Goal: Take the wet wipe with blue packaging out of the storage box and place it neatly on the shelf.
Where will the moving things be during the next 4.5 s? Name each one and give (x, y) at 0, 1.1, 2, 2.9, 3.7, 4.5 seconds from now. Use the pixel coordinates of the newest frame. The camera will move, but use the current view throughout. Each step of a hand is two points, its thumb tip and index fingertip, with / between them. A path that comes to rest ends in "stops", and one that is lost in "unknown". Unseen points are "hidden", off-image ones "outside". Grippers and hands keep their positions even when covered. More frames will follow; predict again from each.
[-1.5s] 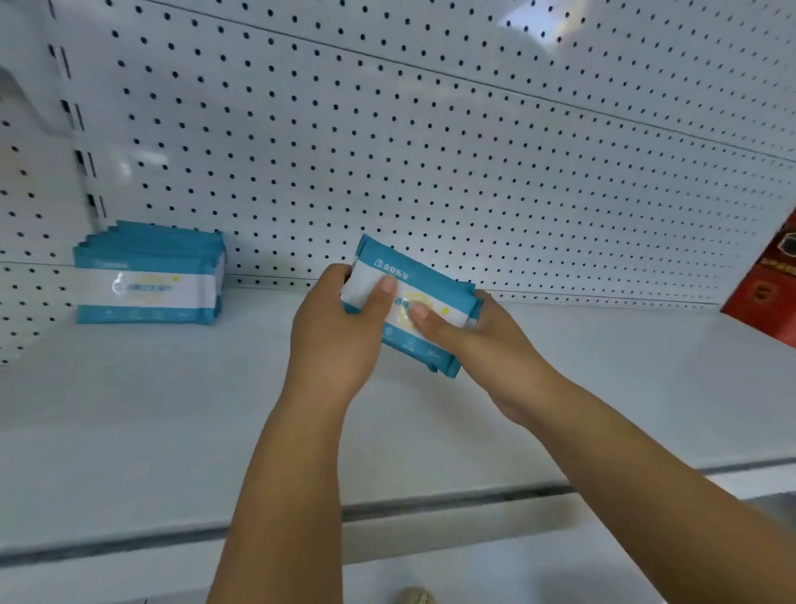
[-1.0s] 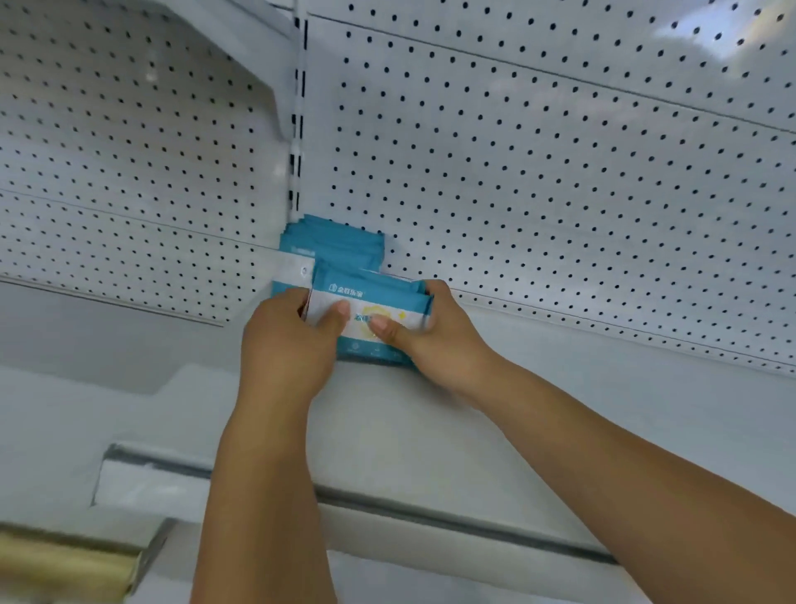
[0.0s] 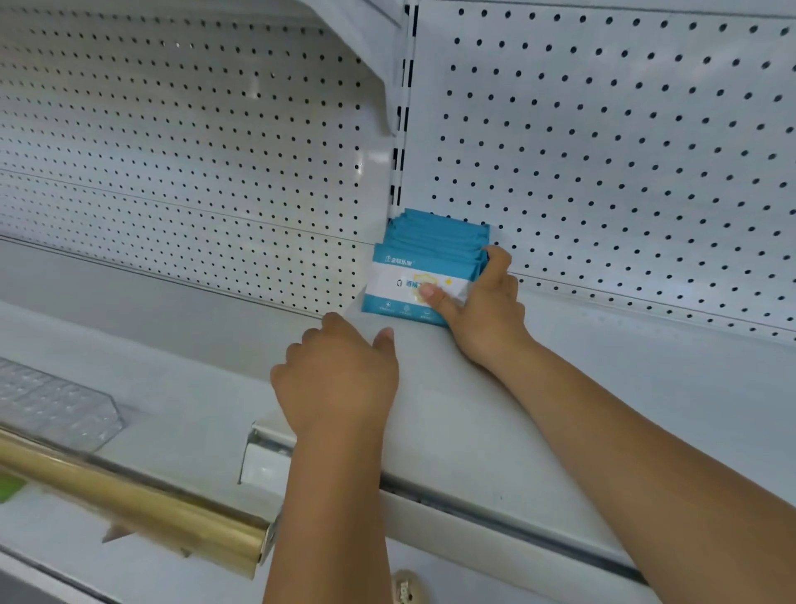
left hand: (381, 325)/(341, 338) (420, 312)/(385, 291) outside outside unknown
right hand: (420, 282)/(479, 247) (498, 323)/(522, 281) outside outside unknown

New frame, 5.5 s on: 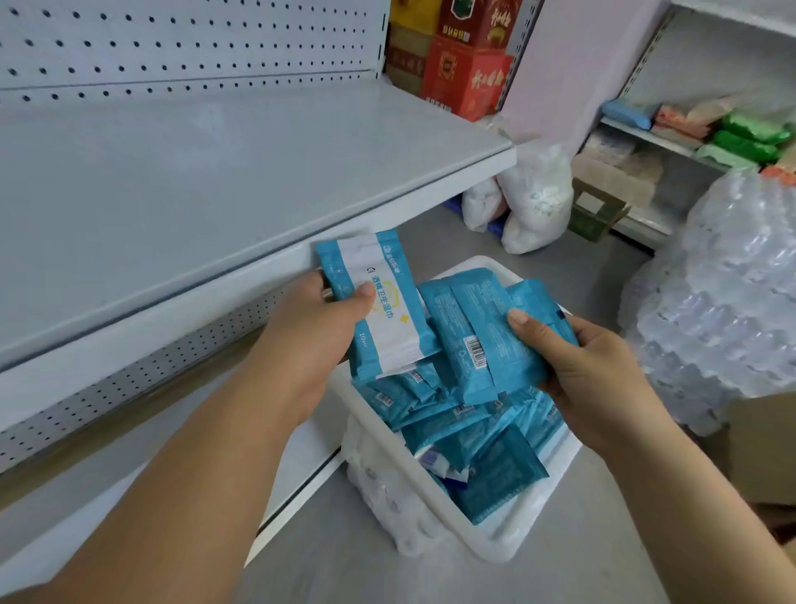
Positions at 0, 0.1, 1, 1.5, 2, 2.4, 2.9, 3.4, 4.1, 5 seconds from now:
bunch of blue wet wipe packs: (378, 303) (350, 274) hidden hidden hidden hidden hidden hidden hidden hidden
bunch of blue wet wipe packs: (491, 334) (466, 295) outside hidden outside outside hidden hidden hidden outside
left hand: (372, 286)/(372, 278) (341, 255)/(343, 242) unknown
right hand: (513, 318)/(505, 318) (493, 280)/(483, 280) outside unknown

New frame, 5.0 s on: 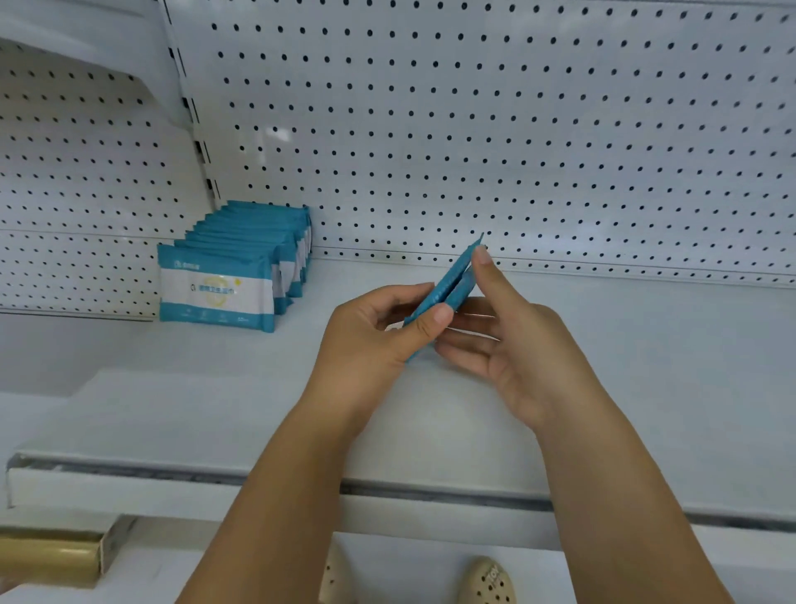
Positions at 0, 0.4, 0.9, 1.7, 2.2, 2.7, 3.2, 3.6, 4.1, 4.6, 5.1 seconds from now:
bunch of blue wet wipe packs: (445, 293) (437, 302) (416, 304) (408, 324) (406, 337) (359, 315) (388, 323) (359, 350) (214, 337) (183, 313) (178, 313)
left hand: (446, 308)/(440, 287) (440, 322)/(410, 284) (370, 301)/(321, 273) (311, 291)/(309, 288) (377, 298)/(367, 290) (301, 294)/(294, 293) (379, 310)/(348, 279) (350, 346)/(320, 303) (202, 336)/(147, 291) (140, 337)/(119, 336) (126, 341)/(101, 329)
right hand: (478, 255)/(445, 296) (461, 293)/(439, 299) (475, 296)/(464, 293) (464, 282)/(456, 287) (404, 291)/(437, 290) (403, 344)/(417, 315) (428, 295)/(426, 287) (393, 321)/(401, 289) (242, 331)/(269, 305) (225, 298)/(254, 279) (233, 300)/(284, 269)

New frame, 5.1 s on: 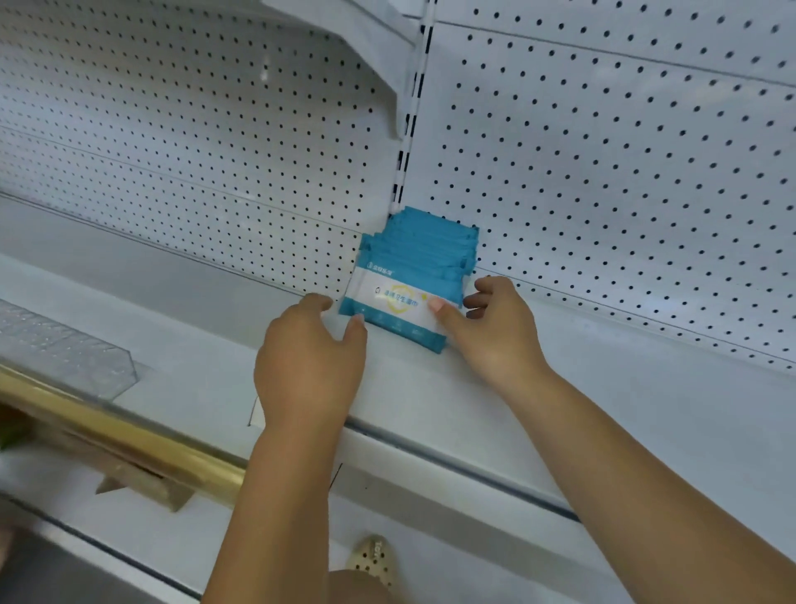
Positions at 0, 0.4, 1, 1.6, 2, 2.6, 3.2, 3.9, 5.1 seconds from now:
blue wet wipe pack: hidden hidden hidden hidden hidden hidden hidden outside (709, 378)
blue wet wipe pack: hidden hidden hidden hidden hidden hidden hidden outside (772, 368)
blue wet wipe pack: hidden hidden hidden hidden outside outside outside outside (766, 380)
left hand: (352, 312)/(324, 295) (486, 337)/(455, 306) outside outside outside outside outside outside (703, 371)/(724, 342)
right hand: (433, 298)/(470, 281) (563, 393)/(557, 348) outside outside outside outside outside outside (752, 364)/(725, 350)

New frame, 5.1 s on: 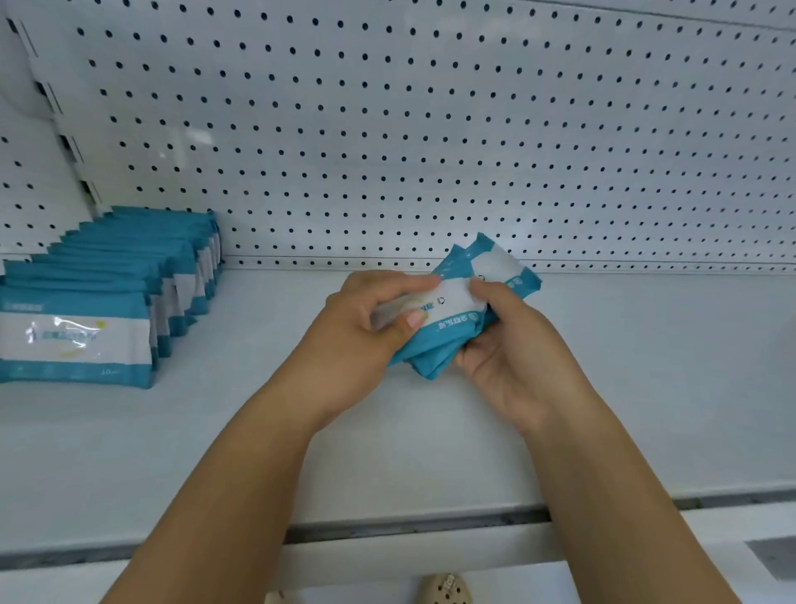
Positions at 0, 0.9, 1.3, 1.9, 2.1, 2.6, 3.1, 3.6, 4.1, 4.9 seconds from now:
blue wet wipe pack: (435, 311) (206, 341) outside outside (2, 421) outside outside outside outside outside
blue wet wipe pack: (479, 284) (398, 332) (272, 357) (261, 358) (265, 370) (252, 369) (192, 376) (190, 374) (183, 411) (61, 398)
blue wet wipe pack: (473, 299) (384, 338) (252, 369) (241, 384) (248, 392) (235, 388) (178, 392) (177, 387) (200, 396) (156, 431)
left hand: (422, 308)/(435, 271) (223, 302)/(235, 299) (45, 326)/(53, 309) (172, 384)/(131, 382) (164, 372)/(130, 347) (65, 346)/(50, 329) (10, 356)/outside (75, 366)/outside (120, 347)/(119, 317) outside
right hand: (468, 284)/(444, 279) (397, 306)/(390, 297) (267, 323)/(268, 313) (212, 318)/(220, 313) (219, 326)/(236, 313) (233, 353)/(254, 323) (173, 355)/(209, 318) (164, 353)/(210, 314) (134, 409)/(190, 329) (106, 404)/(158, 337)

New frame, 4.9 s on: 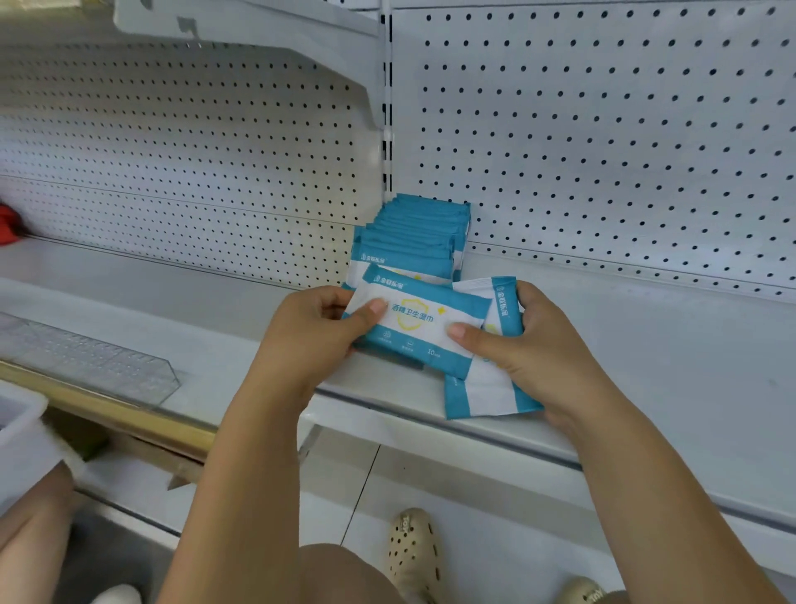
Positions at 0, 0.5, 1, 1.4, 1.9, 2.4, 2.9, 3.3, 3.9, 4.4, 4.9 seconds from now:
blue wet wipe pack: (415, 320) (391, 322) (394, 285) (393, 301) (388, 324) hidden hidden hidden hidden hidden hidden
blue wet wipe pack: (494, 355) (508, 337) (513, 321) (496, 316) (452, 317) (416, 309) (406, 310) (399, 305) (350, 295) (350, 295) hidden
left hand: (379, 302)/(374, 307) (356, 300)/(349, 310) (362, 272)/(351, 275) (363, 289)/(330, 274) (400, 285)/(397, 268) (360, 293)/(345, 295) (348, 300)/(337, 302) (346, 299)/(337, 285) (481, 297)/(454, 260) outside outside
right hand: (450, 329)/(475, 292) (471, 307)/(491, 295) (489, 298)/(530, 274) (481, 300)/(499, 252) (444, 316)/(460, 290) (433, 313)/(448, 292) (410, 330)/(439, 296) (406, 326)/(441, 291) (554, 341)/(577, 294) outside outside

